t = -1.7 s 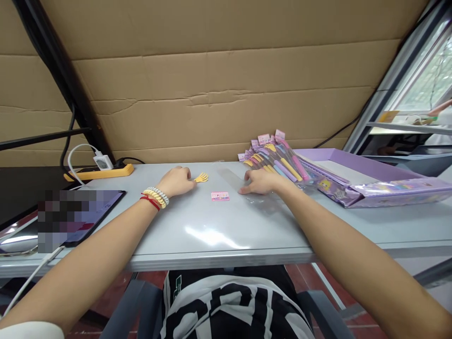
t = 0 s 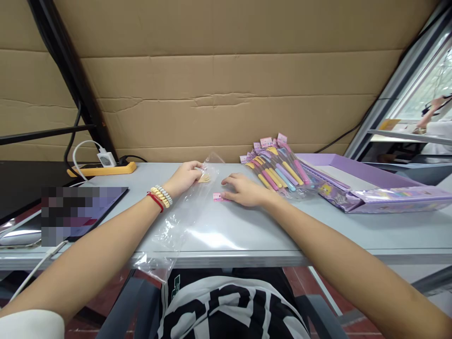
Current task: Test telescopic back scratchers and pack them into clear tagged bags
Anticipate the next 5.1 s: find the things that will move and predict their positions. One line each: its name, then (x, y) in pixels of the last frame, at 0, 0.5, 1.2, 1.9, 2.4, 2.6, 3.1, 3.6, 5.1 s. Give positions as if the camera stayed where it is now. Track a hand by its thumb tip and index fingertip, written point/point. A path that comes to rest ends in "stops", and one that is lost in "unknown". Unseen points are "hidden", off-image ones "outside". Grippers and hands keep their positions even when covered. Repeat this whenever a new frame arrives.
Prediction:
long clear plastic bag: (178, 218) (186, 222) (173, 223) (179, 236) (201, 258) (198, 255) (199, 255) (197, 256) (182, 244)
small pink paper tag: (220, 197) (227, 197) (241, 178) (242, 178) (236, 180) (236, 180) (236, 178) (236, 177) (230, 179)
left hand: (199, 178)/(206, 171) (206, 182)/(209, 181) (214, 183)/(208, 189) (219, 193)/(215, 195) (221, 195)/(218, 196) (221, 197)/(217, 199) (218, 195)/(216, 199) (216, 191)/(216, 192) (221, 194)/(221, 175)
right hand: (222, 194)/(222, 189) (226, 198)/(230, 195) (239, 183)/(239, 179) (239, 180)/(243, 180) (230, 184)/(234, 184) (230, 185)/(234, 184) (234, 181)/(240, 183) (236, 181)/(240, 181) (227, 182)/(232, 184)

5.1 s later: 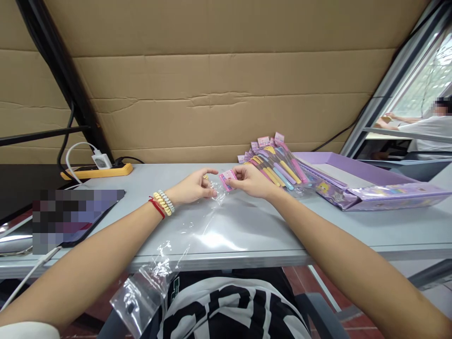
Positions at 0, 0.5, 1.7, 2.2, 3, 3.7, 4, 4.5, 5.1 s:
long clear plastic bag: (180, 247) (178, 245) (198, 213) (226, 181) (192, 163) (233, 254) (232, 254) (229, 254) (217, 252)
small pink paper tag: (228, 179) (227, 181) (245, 161) (277, 144) (252, 164) (224, 186) (224, 188) (226, 178) (226, 180)
left hand: (219, 195)/(219, 175) (219, 200)/(220, 186) (219, 200)/(220, 189) (204, 199)/(205, 187) (189, 156)/(187, 156) (222, 180)/(214, 192) (224, 176)/(215, 191) (221, 183)/(219, 173) (222, 199)/(227, 181)
right hand: (225, 183)/(230, 184) (227, 185)/(226, 174) (243, 163)/(244, 164) (275, 148)/(275, 148) unknown

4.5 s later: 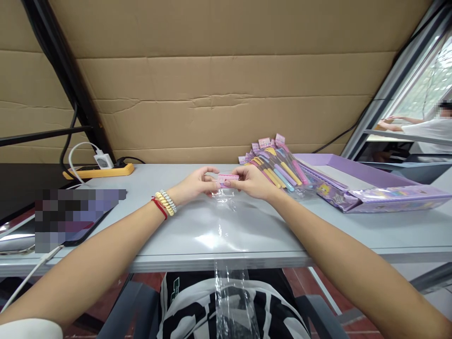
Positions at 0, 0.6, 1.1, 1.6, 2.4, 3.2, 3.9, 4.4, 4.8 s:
long clear plastic bag: (230, 254) (217, 252) (223, 253) (218, 253) (225, 252) (226, 252) (218, 254) (222, 254) (212, 254)
small pink paper tag: (227, 179) (227, 181) (227, 178) (226, 180) (226, 180) (226, 185) (224, 194) (223, 200) (224, 196)
left hand: (222, 184)/(220, 174) (223, 199)/(228, 181) (224, 195)/(228, 187) (223, 184)/(218, 194) (225, 182)/(219, 192) (225, 187)/(223, 189) (223, 187)/(222, 185) (224, 189)/(224, 189) (225, 194)/(229, 188)
right hand: (224, 183)/(229, 184) (226, 183)/(223, 176) (227, 178)/(225, 179) (227, 182)/(222, 180) (230, 180)/(224, 180) (225, 189)/(224, 184) (226, 186)/(225, 190) (226, 192)/(224, 188) (228, 185)/(225, 179)

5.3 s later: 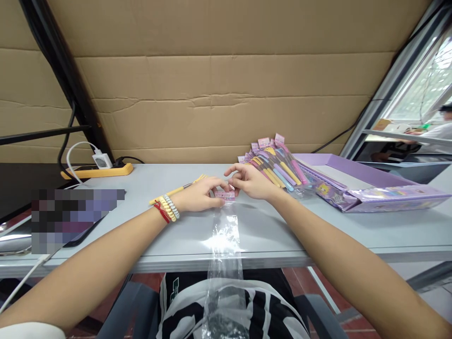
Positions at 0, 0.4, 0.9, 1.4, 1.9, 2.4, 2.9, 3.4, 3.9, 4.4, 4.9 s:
yellow telescopic back scratcher: (182, 188) (182, 188) (194, 181) (195, 183) (210, 178) (220, 176) (237, 172) (251, 167) (240, 174) (237, 186) (236, 190)
long clear plastic bag: (226, 252) (227, 252) (223, 232) (221, 239) (222, 237) (222, 237) (222, 237) (225, 241) (257, 226) stops
small pink paper tag: (225, 195) (222, 194) (236, 184) (232, 187) (229, 188) (229, 188) (229, 188) (230, 187) (215, 185) (214, 187) (212, 187)
left hand: (226, 203)/(232, 195) (219, 191)/(228, 191) (196, 183)/(195, 178) (191, 185)/(192, 186) (210, 180)/(212, 180) (213, 187)/(214, 186) (221, 184)/(224, 185) (226, 215)/(234, 191) (223, 200)/(218, 194) (211, 182)/(210, 182) (211, 183)/(213, 183)
right hand: (228, 183)/(226, 177) (226, 189)/(224, 179) (245, 183)/(239, 174) (234, 190)/(233, 182) (230, 172)/(233, 177) (243, 162)/(245, 166) (232, 173)/(227, 174) (243, 155)/(249, 170) (234, 177)/(247, 182) (229, 200)/(240, 197) (234, 204)/(239, 199)

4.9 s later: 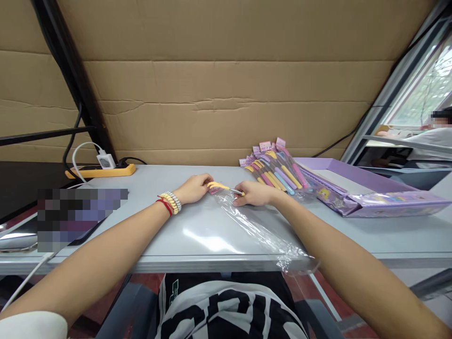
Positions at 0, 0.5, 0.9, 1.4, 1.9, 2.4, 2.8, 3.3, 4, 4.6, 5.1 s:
yellow telescopic back scratcher: (237, 192) (239, 182) (250, 183) (248, 188) (238, 184) (236, 185) (235, 185) (241, 186) (240, 185) (231, 190) (233, 186)
long clear plastic bag: (258, 229) (251, 209) (227, 192) (213, 188) (210, 191) (212, 191) (190, 188) stops
small pink paper tag: (213, 189) (203, 178) (187, 174) (176, 177) (165, 181) (165, 180) (149, 188) (148, 186) (148, 187) stops
left hand: (212, 185)/(215, 185) (211, 180)/(209, 182) (185, 180)/(186, 180) (179, 180)/(178, 179) (206, 188)/(204, 178) (221, 205)/(222, 184) (215, 195)/(220, 187) (205, 188)/(215, 180) (211, 184)/(215, 181) (214, 190)/(214, 192) (213, 187)/(213, 189)
right hand: (235, 206)/(240, 201) (234, 194)/(238, 194) (246, 189)/(251, 188) (245, 196)/(249, 193) (238, 193)/(238, 190) (233, 196)/(233, 192) (231, 195)/(236, 193) (238, 187)/(250, 193) (237, 188)/(250, 194) (231, 192)/(232, 188) (239, 187)/(245, 188)

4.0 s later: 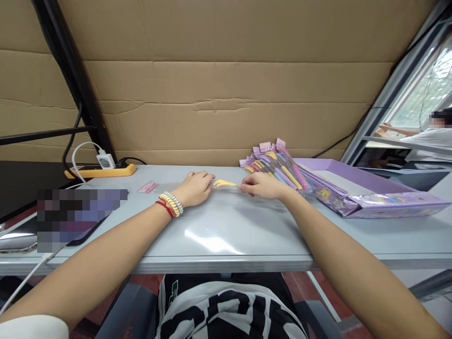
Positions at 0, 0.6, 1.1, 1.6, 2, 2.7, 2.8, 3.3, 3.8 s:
yellow telescopic back scratcher: (240, 186) (231, 190) (233, 187) (229, 188) (220, 182) (218, 180) (215, 181) (212, 181) (211, 182)
left hand: (211, 184)/(215, 181) (214, 190)/(215, 192) (213, 188)/(213, 189) stops
right hand: (237, 188)/(250, 195) (231, 193)/(232, 189) (239, 187)/(245, 188) (244, 191)/(247, 189) (244, 180)/(246, 177) (248, 167)/(249, 168) (249, 167)/(246, 167) (239, 174)/(242, 173) (233, 178)/(232, 179)

